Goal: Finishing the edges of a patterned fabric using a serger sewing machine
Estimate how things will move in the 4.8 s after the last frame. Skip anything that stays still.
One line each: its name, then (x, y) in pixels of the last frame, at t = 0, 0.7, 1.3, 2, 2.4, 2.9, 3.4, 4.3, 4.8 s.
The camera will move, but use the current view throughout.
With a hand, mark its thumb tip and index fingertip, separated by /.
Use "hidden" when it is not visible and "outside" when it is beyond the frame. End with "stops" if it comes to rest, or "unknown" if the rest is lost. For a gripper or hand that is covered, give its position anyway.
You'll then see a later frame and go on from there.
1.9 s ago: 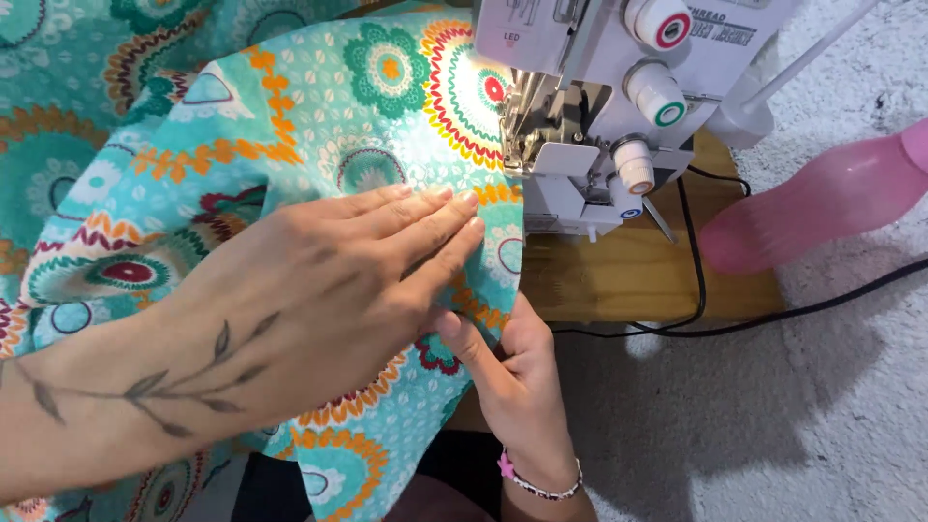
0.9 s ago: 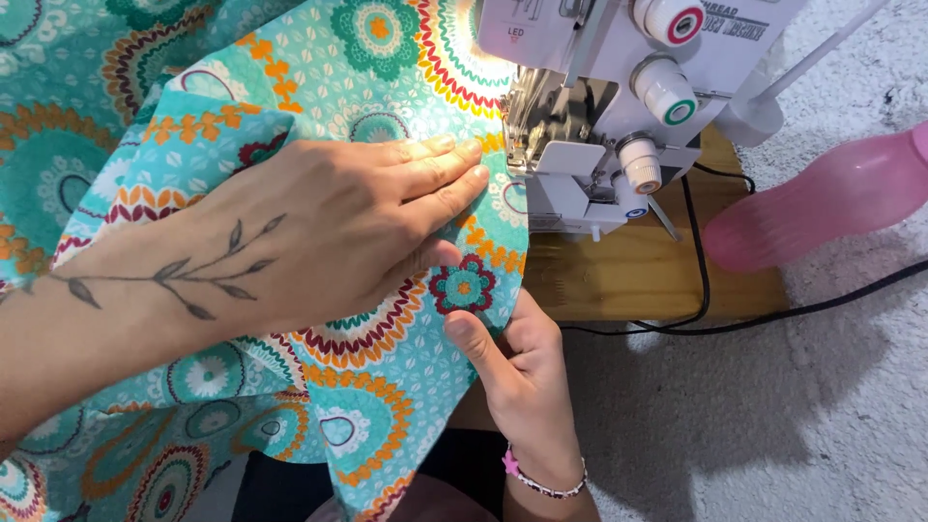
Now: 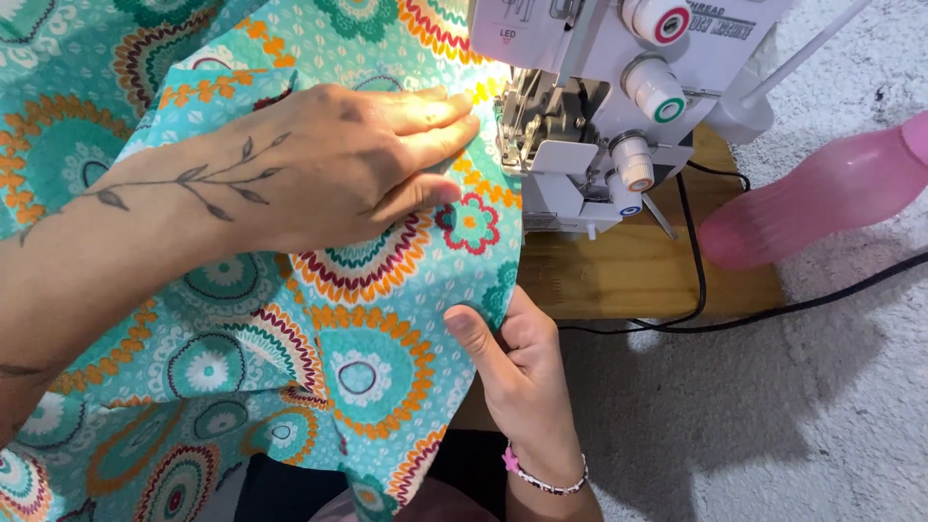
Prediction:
turquoise patterned fabric: (268, 297) (264, 287) (277, 275) (283, 267) (284, 260) (282, 273) (267, 348) (263, 313) (263, 296)
left hand: (448, 192)/(470, 128) (458, 186)/(467, 102) (460, 198)/(465, 66) (459, 176)/(468, 22) (460, 154)/(454, 3) (467, 128)/(437, 73) (445, 263)/(486, 228) (451, 217)/(479, 195) (458, 254)/(483, 152)
right hand: (457, 313)/(446, 270) (467, 303)/(454, 257) (470, 304)/(456, 260) (467, 306)/(451, 269) (465, 304)/(442, 279) (467, 318)/(452, 314) (453, 370)/(424, 341) (456, 357)/(442, 300) (458, 348)/(437, 304)

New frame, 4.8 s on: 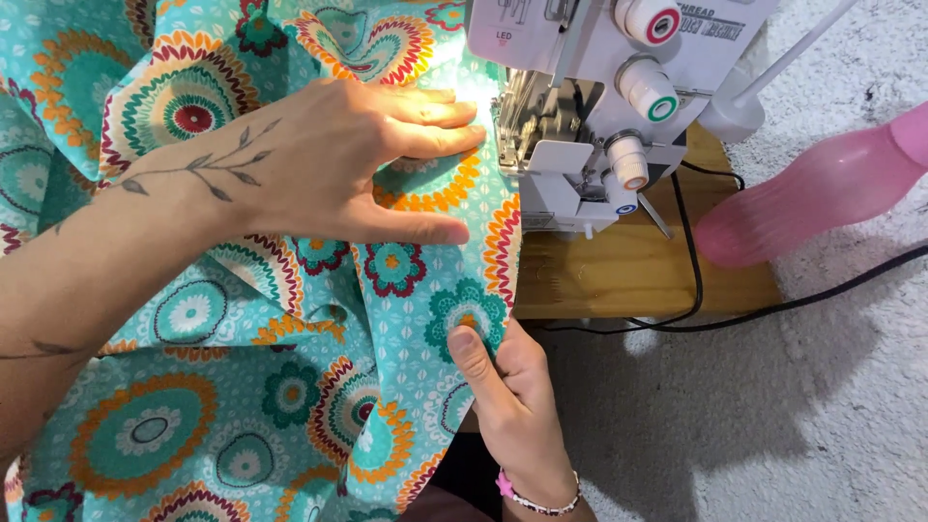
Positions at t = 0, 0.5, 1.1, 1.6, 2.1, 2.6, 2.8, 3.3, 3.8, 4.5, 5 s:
turquoise patterned fabric: (268, 283) (270, 274) (282, 264) (287, 252) (297, 246) (276, 316) (263, 352) (261, 324) (263, 293) (263, 271) (267, 260)
left hand: (456, 242)/(479, 145) (452, 231)/(478, 115) (454, 192)/(477, 86) (456, 161)/(482, 68) (466, 132)/(497, 51) (462, 223)/(477, 190) (447, 267)/(474, 230) (445, 245)/(470, 219) (446, 220)/(468, 189) (453, 243)/(472, 151) (461, 210)/(468, 125)
right hand: (457, 334)/(436, 294) (462, 324)/(454, 261) (468, 301)/(452, 253) (466, 290)/(450, 251) (471, 282)/(448, 254) (446, 349)/(435, 317) (446, 366)/(430, 340) (452, 352)/(434, 323) (456, 338)/(438, 302) (463, 318)/(450, 271) (478, 298)/(462, 258)

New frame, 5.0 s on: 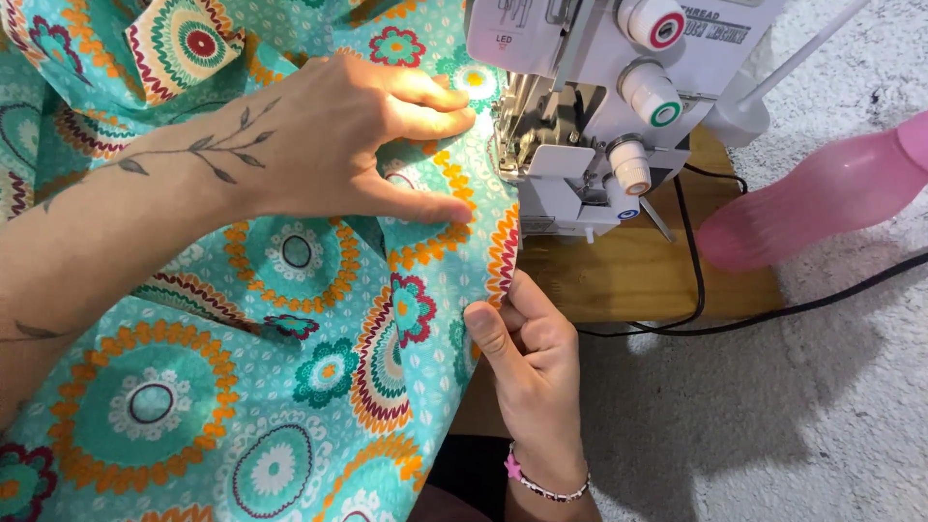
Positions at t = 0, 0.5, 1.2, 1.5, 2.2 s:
turquoise patterned fabric: (261, 268) (257, 297) (273, 295) (277, 280) (255, 270)
left hand: (460, 217)/(468, 130) (476, 211)/(460, 194) (478, 231)/(486, 206) (479, 215)/(484, 191) (374, 145)/(395, 88)
right hand: (477, 308)/(461, 265) (494, 275)/(487, 312) (497, 288)/(512, 348) (496, 289)/(484, 338) (428, 448)/(398, 393)

